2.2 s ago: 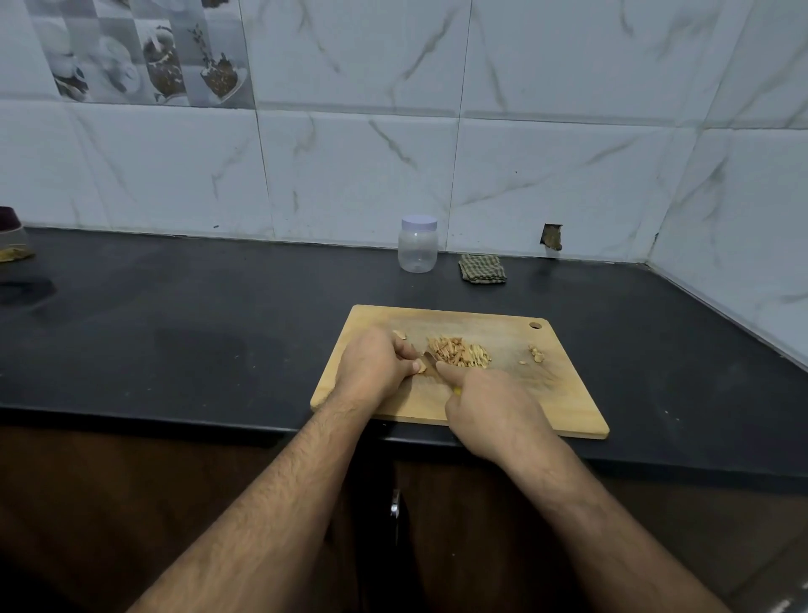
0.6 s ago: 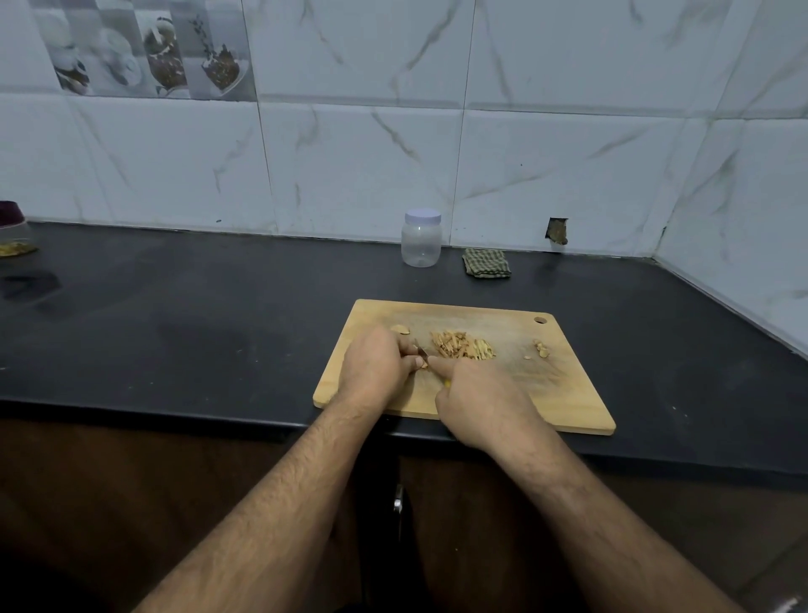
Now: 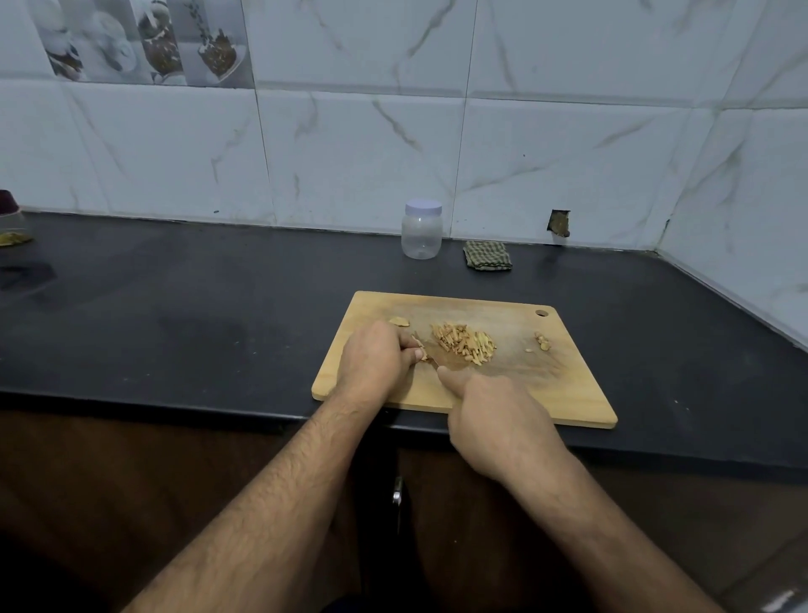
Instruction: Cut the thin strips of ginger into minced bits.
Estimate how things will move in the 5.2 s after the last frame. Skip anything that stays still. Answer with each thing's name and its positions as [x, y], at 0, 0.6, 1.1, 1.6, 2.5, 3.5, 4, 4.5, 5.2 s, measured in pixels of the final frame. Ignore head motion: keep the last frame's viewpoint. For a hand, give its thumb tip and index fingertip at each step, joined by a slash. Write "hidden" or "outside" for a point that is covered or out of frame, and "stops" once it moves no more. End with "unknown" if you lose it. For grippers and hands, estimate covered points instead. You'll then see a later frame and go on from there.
right hand: [467, 403]/[435, 353] [457, 379]/[427, 335] [448, 385]/[414, 337] [468, 411]/[433, 355] [447, 380]/[415, 333] [447, 384]/[420, 336] [447, 385]/[417, 336] [460, 393]/[432, 341] [445, 385]/[425, 340]

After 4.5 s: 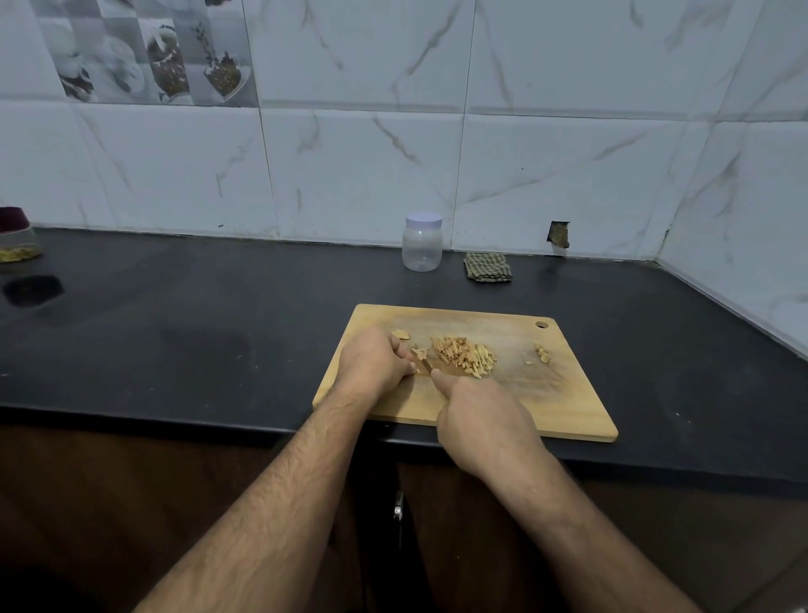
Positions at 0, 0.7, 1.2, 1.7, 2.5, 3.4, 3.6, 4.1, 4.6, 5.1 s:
ginger slice: [400, 334] [400, 334] [400, 334] [400, 334] [400, 334] [404, 336] [402, 339] [416, 371] [424, 370] [423, 369]
left hand: [410, 360]/[411, 363] [406, 360]/[410, 367] [404, 361]/[407, 369] [403, 355]/[402, 363] [399, 360]/[405, 366] [395, 327]/[404, 331] [403, 331]/[398, 335] [398, 365]/[400, 374] [422, 370]/[424, 364] [421, 362]/[423, 354]
right hand: [459, 407]/[431, 354] [444, 398]/[424, 353] [441, 399]/[419, 352] [449, 401]/[417, 354] [446, 403]/[421, 355] [460, 383]/[433, 345] [458, 381]/[440, 342] [461, 394]/[456, 394] [450, 388]/[450, 387] [453, 416]/[449, 406]

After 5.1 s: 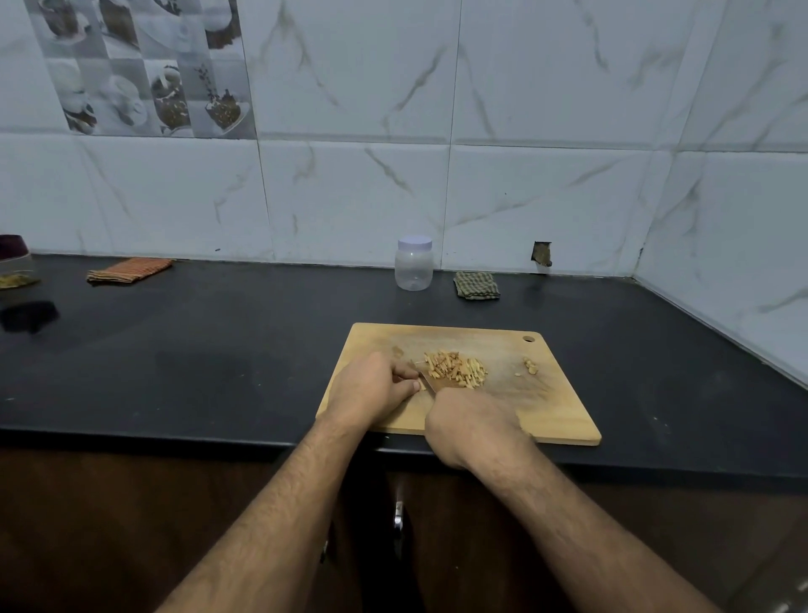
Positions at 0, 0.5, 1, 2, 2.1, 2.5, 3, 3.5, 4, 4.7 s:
yellow-handled knife: [434, 394] [440, 399] [431, 393] [428, 392] [428, 393] [443, 416] [433, 396] [425, 393] [444, 412] [428, 398]
left hand: [417, 377]/[419, 370] [418, 380]/[418, 368] [417, 381]/[419, 373] [416, 381]/[415, 378] [416, 381]/[415, 378] [415, 378]/[415, 375] [412, 381]/[408, 380] stops
right hand: [450, 427]/[446, 418] [452, 424]/[449, 421] [439, 413]/[440, 405] [441, 416]/[439, 410] [441, 418]/[439, 409] [453, 444]/[451, 435] [443, 412]/[441, 409] [440, 417]/[436, 410] [454, 434]/[450, 431] [442, 427]/[439, 420]

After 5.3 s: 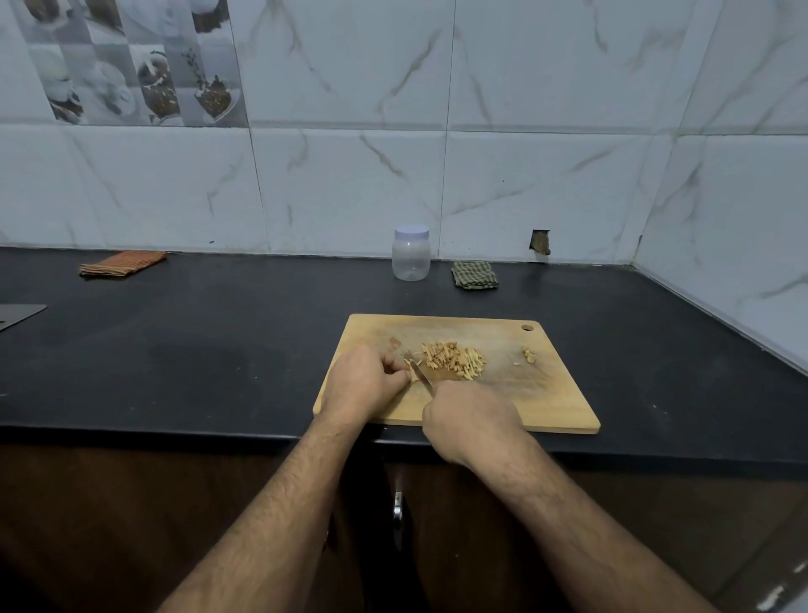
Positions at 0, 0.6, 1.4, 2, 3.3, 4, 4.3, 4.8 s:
yellow-handled knife: [432, 391] [433, 400] [425, 391] [439, 399] [436, 405] [439, 385] [431, 381] [459, 348]
left hand: [404, 369]/[408, 374] [403, 370]/[407, 372] [402, 370]/[407, 375] [407, 375]/[402, 377] [410, 373]/[397, 372] [386, 357]/[382, 370] [382, 353]/[385, 364] [407, 345]/[411, 351]
right hand: [440, 410]/[439, 409] [445, 430]/[441, 422] [432, 405]/[434, 403] [451, 424]/[449, 423] [451, 434]/[446, 427] [447, 397]/[449, 403] [435, 391]/[442, 398] [474, 357]/[477, 348]

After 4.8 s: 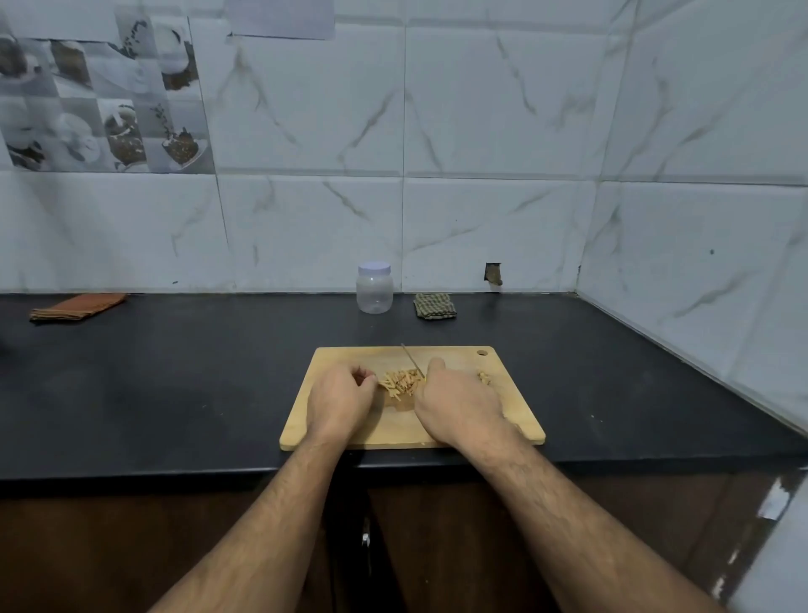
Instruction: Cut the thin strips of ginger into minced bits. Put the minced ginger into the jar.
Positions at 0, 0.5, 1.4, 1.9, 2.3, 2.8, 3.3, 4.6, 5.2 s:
yellow-handled knife: [420, 374] [441, 387] [460, 369] [461, 384] stops
clear plastic jar: [374, 291] [374, 291] [374, 291] [374, 291] [374, 291] [375, 288] [381, 286] [376, 315] [373, 315]
left hand: [370, 373]/[374, 379] [385, 369]/[388, 372] [378, 362]/[381, 363] [370, 354]/[372, 352] [363, 297]/[361, 292] [361, 279]/[357, 279] [363, 267]/[371, 276] [393, 273]/[371, 267] [395, 262]/[368, 268]
right hand: [430, 380]/[433, 372] [450, 396]/[428, 363] [473, 381]/[467, 375] [464, 358]/[460, 358] [393, 303]/[405, 295] [379, 294]/[395, 278] [366, 288]/[386, 278] [344, 323]/[382, 293] [348, 323]/[387, 281]

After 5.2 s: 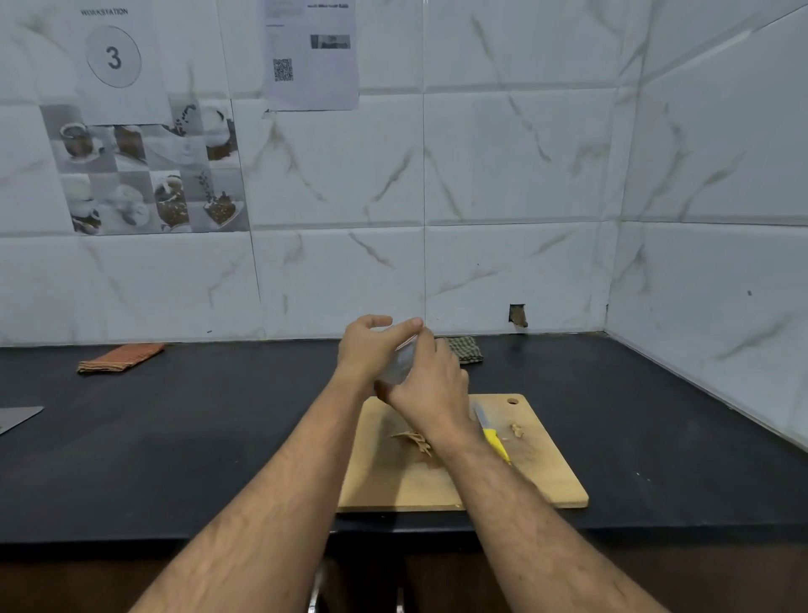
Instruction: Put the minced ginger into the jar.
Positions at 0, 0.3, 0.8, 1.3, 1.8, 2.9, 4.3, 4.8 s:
clear plastic jar: [401, 369] [402, 377] [402, 371] [406, 375] [423, 375] [361, 419] stops
lavender jar lid: [396, 332] [399, 332] [398, 335] [401, 335] [368, 375] [378, 394] stops
pile of ginger strips: [420, 442] [420, 442] [420, 442] [420, 442] [420, 442] [420, 442] [458, 440] [456, 436]
left hand: [423, 318]/[396, 322] [400, 339]/[388, 319] [418, 321]/[393, 337] [421, 333]/[400, 334] [353, 351]/[364, 376] [319, 408]/[329, 437] [434, 461]/[429, 446] [424, 445]/[430, 439]
right hand: [378, 378]/[415, 335] [379, 375]/[405, 343] [383, 381]/[420, 334] [389, 386]/[415, 348] [396, 379]/[438, 349] [333, 434]/[374, 393] [469, 418]/[465, 427] [460, 414]/[460, 428]

